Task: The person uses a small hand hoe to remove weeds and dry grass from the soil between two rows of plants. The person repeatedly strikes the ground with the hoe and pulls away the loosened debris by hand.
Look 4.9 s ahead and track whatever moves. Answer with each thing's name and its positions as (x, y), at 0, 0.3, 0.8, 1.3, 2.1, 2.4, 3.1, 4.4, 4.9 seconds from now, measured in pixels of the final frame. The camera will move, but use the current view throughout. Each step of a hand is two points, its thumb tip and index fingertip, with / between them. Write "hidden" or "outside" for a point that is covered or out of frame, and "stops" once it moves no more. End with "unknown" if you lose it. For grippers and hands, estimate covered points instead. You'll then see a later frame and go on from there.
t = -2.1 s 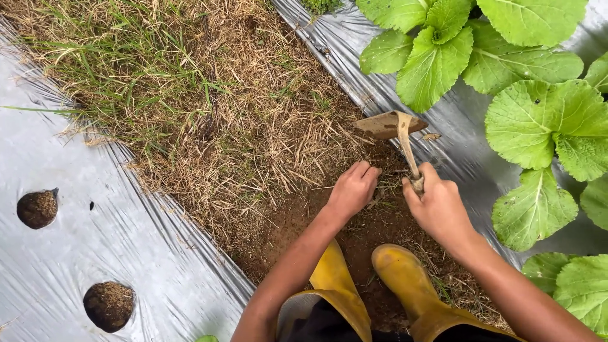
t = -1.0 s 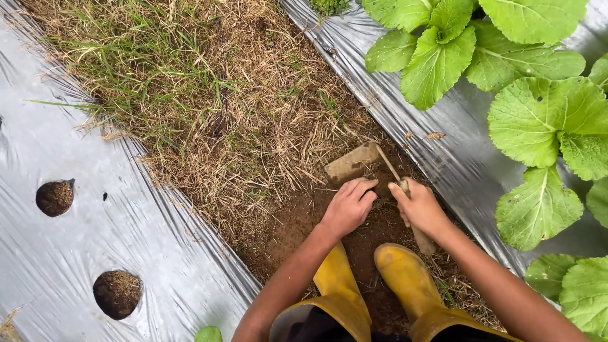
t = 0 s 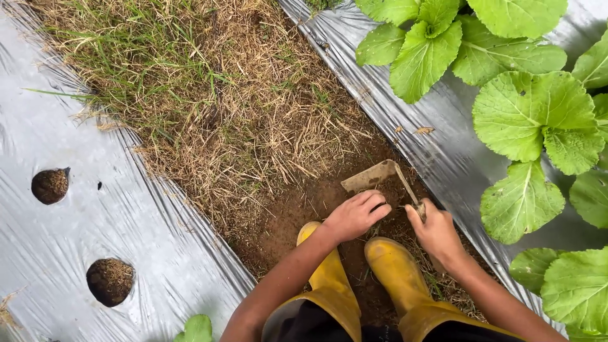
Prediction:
small hand hoe with wooden handle: (404, 181) (410, 181) (415, 165) (411, 167) (403, 180) (405, 186) (408, 187) (425, 201) (405, 156)
left hand: (383, 210)/(387, 208) (384, 218)/(396, 203) (369, 210)/(388, 200) (367, 201)/(375, 190) (376, 207)/(379, 203) (376, 205)/(378, 204) (380, 203)/(378, 208) (384, 215)/(380, 220) (370, 212)/(369, 213)
right hand: (403, 212)/(413, 218) (410, 212)/(418, 221) (411, 207)/(424, 207) (409, 205)/(420, 207) (404, 212)/(411, 224) (404, 215)/(407, 226) (407, 218)/(413, 232) (419, 232)/(427, 249) (403, 181)/(405, 199)

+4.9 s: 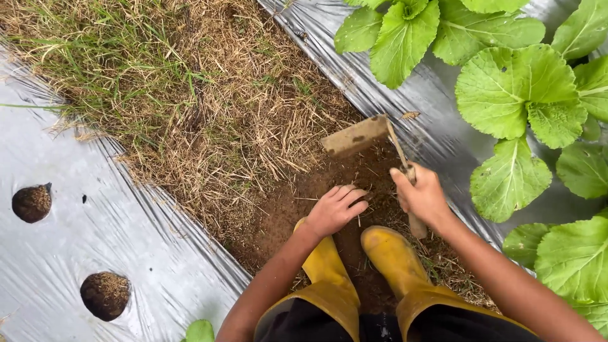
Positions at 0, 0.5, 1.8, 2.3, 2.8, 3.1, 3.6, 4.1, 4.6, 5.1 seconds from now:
small hand hoe with wooden handle: (396, 144) (378, 165) (356, 132) (308, 88) (303, 100) (304, 101) (305, 122) (309, 118) (316, 112) (321, 121)
left hand: (364, 204)/(363, 205) (369, 202)/(374, 200) (374, 216)/(384, 198) (327, 213)/(329, 197) (323, 201)/(322, 189) (323, 200)/(323, 190) (293, 186)/(295, 178) (299, 190)/(300, 186) (304, 192)/(301, 187) (300, 187)/(303, 181)
right hand: (396, 170)/(399, 188) (381, 183)/(392, 207) (356, 151)/(360, 161) (310, 109)/(311, 125) (306, 123)/(306, 138) (308, 121)/(308, 138) (313, 138)/(314, 154) (313, 136)/(315, 152) (319, 128)/(320, 145) (324, 138)/(326, 154)

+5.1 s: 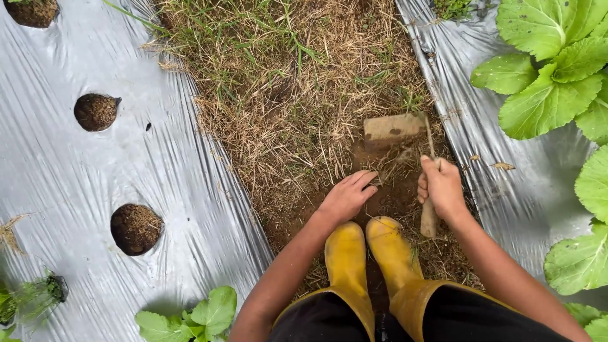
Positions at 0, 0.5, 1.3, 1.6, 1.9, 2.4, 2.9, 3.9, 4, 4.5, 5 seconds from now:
small hand hoe with wooden handle: (430, 143) (435, 148) (428, 140) (408, 163) (433, 180) (426, 168) (429, 146) (427, 162) (422, 146) (407, 132) (387, 112)
left hand: (367, 194)/(373, 190) (366, 192)/(370, 189) (367, 199)/(367, 203) (363, 201)/(365, 203) (364, 197)/(372, 196) (362, 198)/(370, 198) (361, 196)/(369, 199) (349, 196)/(361, 189) (337, 188)/(345, 173) (310, 191)/(316, 175) (317, 181)/(321, 173)
right hand: (426, 159)/(422, 174) (432, 163)/(429, 183) (421, 154)/(417, 170) (406, 177)/(407, 194) (428, 197)/(423, 212) (423, 183)/(422, 202) (425, 162)/(424, 180) (423, 180)/(421, 196) (415, 161)/(411, 175) (400, 148)/(398, 162) (382, 130)/(382, 148)

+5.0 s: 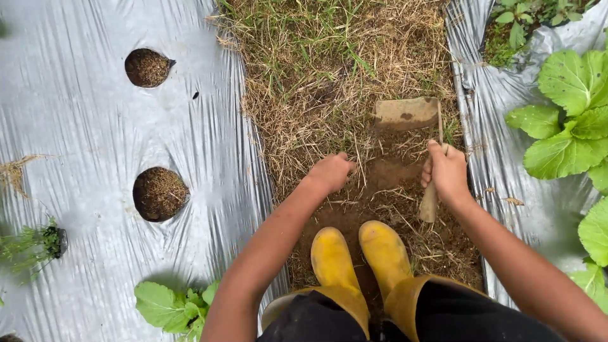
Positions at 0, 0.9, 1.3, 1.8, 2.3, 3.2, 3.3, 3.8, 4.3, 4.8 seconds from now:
small hand hoe with wooden handle: (441, 129) (440, 136) (436, 137) (443, 139) (427, 145) (421, 159) (411, 165) (409, 172) (404, 181) (402, 182)
left hand: (344, 182)/(349, 175) (344, 186)/(345, 182) (343, 181)/(345, 182) (349, 183)/(342, 180) (346, 189)/(338, 188) (354, 200)/(355, 192) (355, 200)/(355, 194) (353, 201)/(355, 195) (347, 203)/(348, 200) (342, 197)/(341, 190)
right hand: (431, 144)/(429, 160) (424, 150)/(420, 163) (423, 151)/(419, 163) (427, 150)/(422, 161) (411, 159)/(410, 168) (407, 174)/(408, 183) (400, 183)/(399, 190) (398, 194)/(399, 200) (395, 202)/(394, 207) (395, 203)/(399, 210)

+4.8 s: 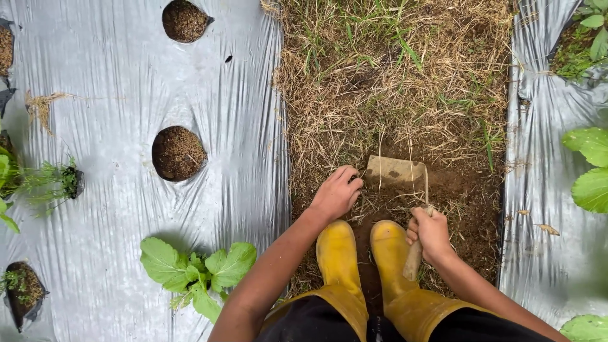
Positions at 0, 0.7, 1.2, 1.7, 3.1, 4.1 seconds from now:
small hand hoe with wooden handle: (427, 189) (460, 147) (451, 148) (414, 149) (435, 141) (406, 157)
right hand: (414, 210)/(417, 218) (431, 163)/(430, 172) (420, 167)/(419, 174) (397, 178)/(397, 183) (409, 163)/(411, 172) (390, 181)/(392, 186)

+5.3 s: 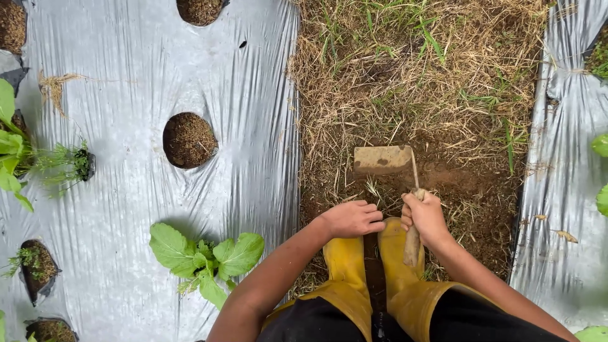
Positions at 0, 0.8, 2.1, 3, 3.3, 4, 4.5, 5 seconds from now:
small hand hoe with wooden handle: (415, 173) (404, 183) (390, 144) (379, 137) (375, 149) (395, 130) (400, 136) (393, 148)
left hand: (379, 224)/(379, 226) (359, 189)/(357, 185) (340, 185)/(332, 182) (337, 200)/(334, 193) (332, 185)/(325, 172) (335, 197)/(336, 192) (347, 203)/(344, 198) (350, 211)/(345, 204)
right hand: (406, 196)/(407, 202) (399, 211)/(401, 217) (379, 170)/(381, 178) (368, 163)/(372, 169) (370, 174)/(374, 181) (379, 155)/(383, 163) (385, 161)/(388, 168) (383, 174)/(387, 181)

